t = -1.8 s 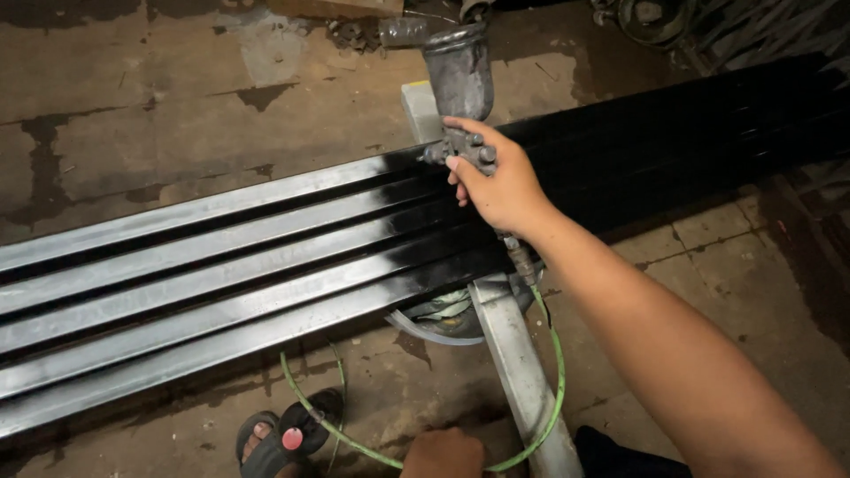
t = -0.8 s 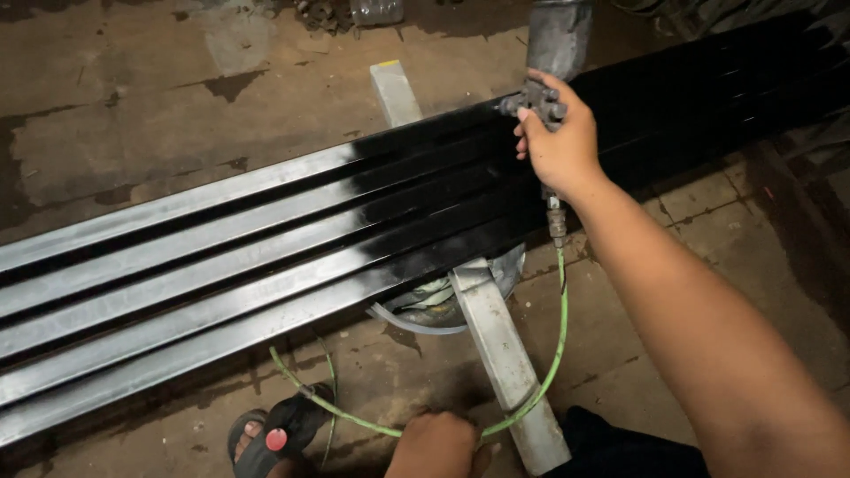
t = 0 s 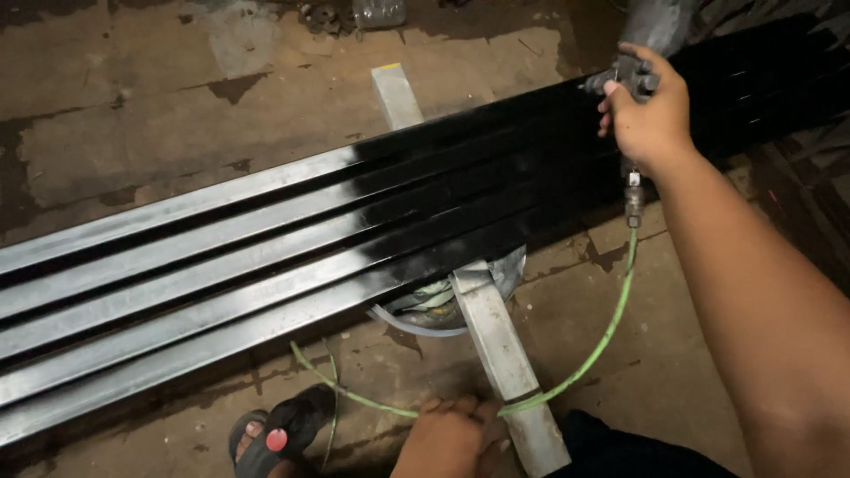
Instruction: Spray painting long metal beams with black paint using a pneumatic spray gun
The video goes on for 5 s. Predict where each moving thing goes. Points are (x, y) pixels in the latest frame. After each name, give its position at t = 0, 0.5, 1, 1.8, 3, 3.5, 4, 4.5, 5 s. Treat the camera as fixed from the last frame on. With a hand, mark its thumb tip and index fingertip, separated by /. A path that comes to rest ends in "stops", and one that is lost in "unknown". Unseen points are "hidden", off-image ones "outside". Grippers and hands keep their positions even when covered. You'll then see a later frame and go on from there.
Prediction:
metal spray gun with paint cup: (632, 76) (557, 90) (513, 98) (434, 113) (684, 73) (596, 108) (477, 157) (424, 182) (571, 145)
green air hose: (511, 408) (503, 432) (496, 444) (471, 461) (518, 414) (501, 448) outside outside outside
left hand: (501, 451)/(500, 407) (498, 457)/(486, 425) (499, 461)/(482, 434) (487, 477)/outside (505, 467)/(502, 404) (517, 474)/(468, 468) outside outside outside
right hand: (613, 86)/(617, 46) (544, 103)/(540, 61) (497, 116)/(486, 72) (424, 131)/(407, 89) (665, 82)/(675, 44) (575, 122)/(576, 80) (462, 175)/(450, 127) (411, 203)/(392, 156) (557, 158)/(555, 115)

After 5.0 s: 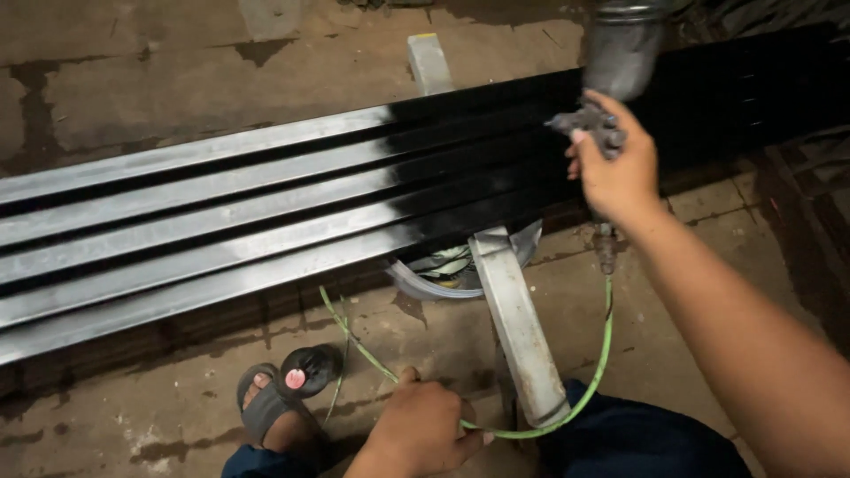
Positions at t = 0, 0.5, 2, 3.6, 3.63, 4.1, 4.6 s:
metal spray gun with paint cup: (598, 122) (711, 160) (643, 288) (689, 338) (692, 342) (704, 315) (717, 248)
green air hose: (494, 433) (495, 448) outside outside outside (382, 466) (385, 476)
black bottle with red cap: (308, 370) (308, 370) (308, 370) (308, 370) (308, 370) (307, 392) (183, 437)
left hand: (490, 438)/(457, 432) (459, 440)/(455, 430) (438, 440)/(435, 445) (343, 392)/(302, 360) (349, 392)/(305, 356) (340, 386)/(313, 362) (213, 418)/(179, 412)
right hand: (582, 133)/(585, 93) (705, 164)/(713, 130) (627, 317)/(625, 257) (669, 359)/(711, 321) (670, 366)/(715, 330) (693, 355)/(668, 308) (730, 249)/(698, 201)

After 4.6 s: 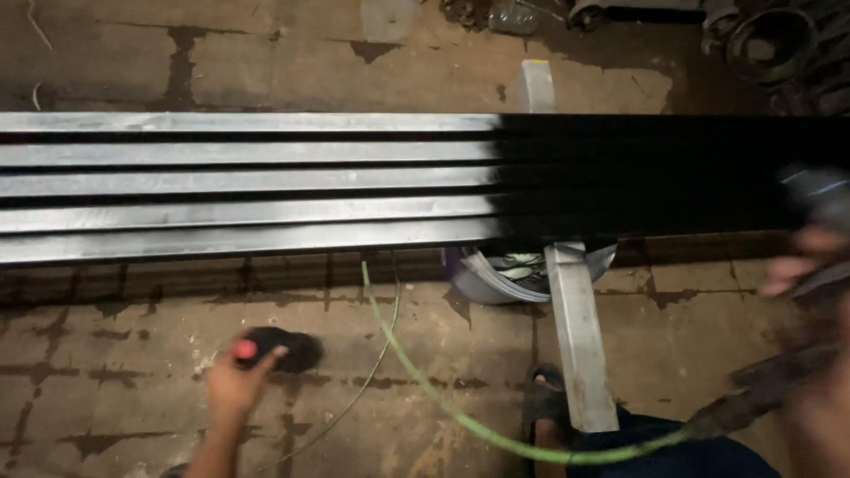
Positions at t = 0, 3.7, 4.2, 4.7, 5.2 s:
metal spray gun with paint cup: (823, 272) (540, 311) (552, 301) (567, 307) (508, 307)
green air hose: (458, 417) (269, 450) outside (252, 402) (238, 415)
black bottle with red cap: (272, 351) (200, 298) stops
right hand: (841, 270)/(807, 232) (513, 314)/(537, 277) (526, 307)/(546, 270) (539, 312)/(563, 278) (486, 313)/(503, 276)

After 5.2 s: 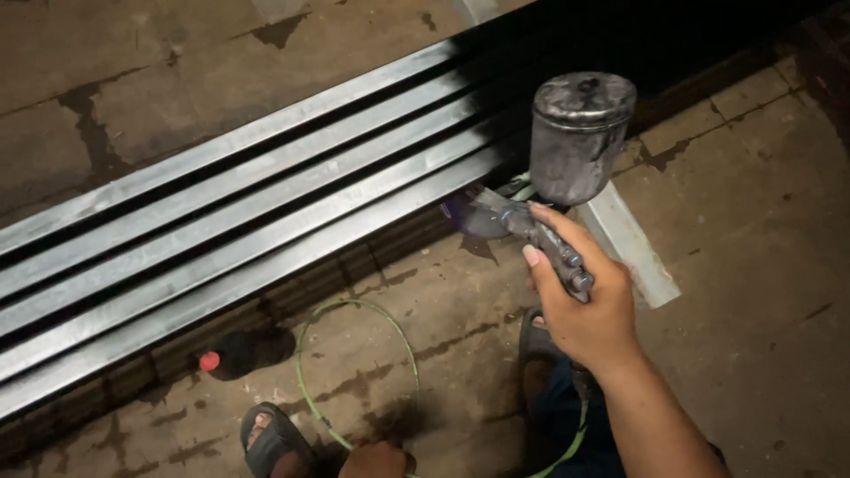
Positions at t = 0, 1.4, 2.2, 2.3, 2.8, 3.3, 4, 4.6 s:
metal spray gun with paint cup: (551, 236) (473, 265) (584, 219) (589, 220) (528, 236) (462, 270) (447, 281) (523, 238)
left hand: outside (387, 461)/(382, 468) (397, 454)/(401, 464) (406, 465)/(405, 465) (396, 465)/(401, 471) (396, 472)/(394, 472) (390, 472)/(389, 474) (405, 467)/(401, 465)
right hand: (532, 251)/(533, 210) (458, 297)/(451, 255) (562, 233)/(568, 195) (568, 232)/(576, 196) (511, 254)/(510, 215) (449, 295)/(441, 250) (436, 306)/(426, 260) (506, 253)/(505, 214)

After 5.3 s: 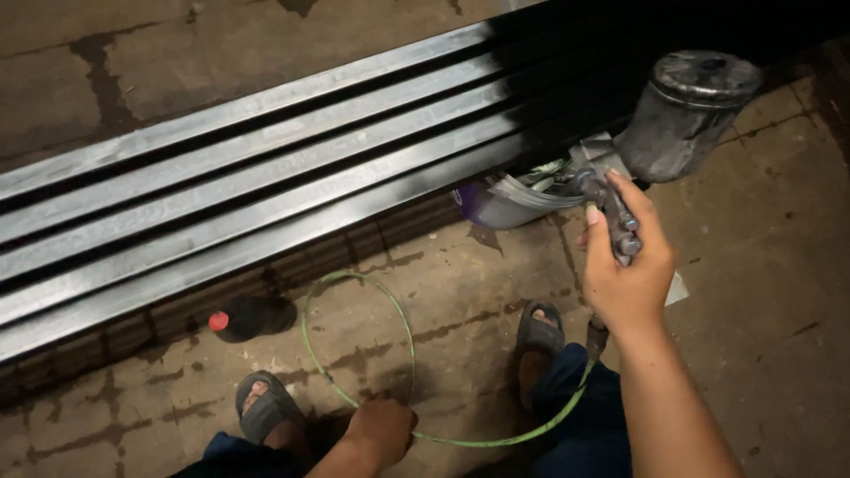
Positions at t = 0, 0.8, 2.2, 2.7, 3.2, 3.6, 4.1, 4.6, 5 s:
metal spray gun with paint cup: (615, 199) (498, 236) (531, 214) (600, 192) (623, 180) (591, 186) (556, 195) (520, 209) (489, 219)
left hand: (409, 436)/(405, 433) (397, 441)/(393, 440) (394, 438)/(393, 432) (397, 438)/(398, 442) (408, 438)/(400, 439) (408, 438)/(399, 439) (405, 444)/(396, 445) (401, 442)/(396, 443) (390, 442)/(391, 443)
right hand: (597, 212)/(610, 176) (482, 258)/(478, 215) (512, 226)/(512, 188) (579, 201)/(588, 165) (607, 188)/(619, 155) (575, 194)/(579, 161) (537, 205)/(541, 167) (502, 222)/(504, 181) (472, 237)/(469, 196)

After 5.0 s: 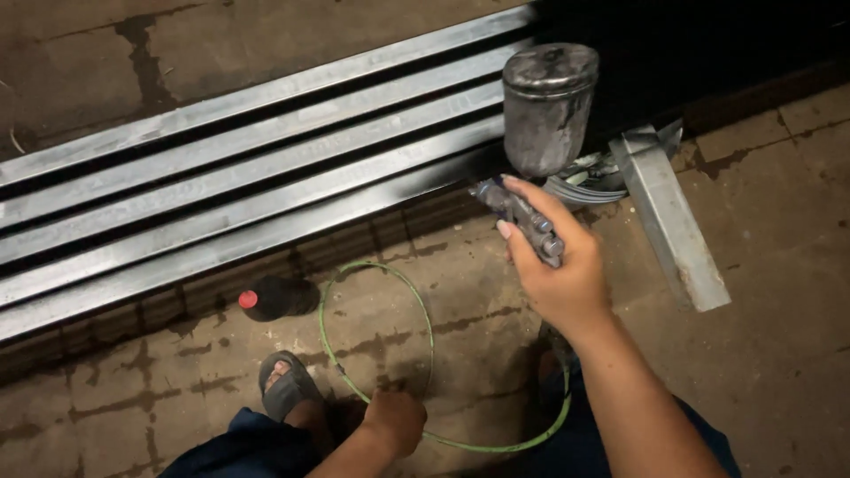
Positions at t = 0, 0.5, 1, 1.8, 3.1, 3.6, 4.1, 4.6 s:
metal spray gun with paint cup: (525, 210) (485, 219) (460, 230) (541, 208) (604, 185) (546, 205) (507, 224) (557, 190)
left hand: (406, 429)/(407, 430) (402, 433)/(399, 435) (402, 431)/(400, 432) (412, 426)/(414, 419) (424, 430)/(416, 430) (419, 430)/(416, 427) (409, 428)/(409, 434) (409, 422)/(414, 403)
right hand: (505, 227)/(505, 185) (467, 239)/(463, 196) (445, 253)/(438, 210) (526, 228)/(528, 185) (581, 198)/(587, 157) (526, 218)/(528, 180) (491, 243)/(483, 201) (544, 193)/(536, 159)

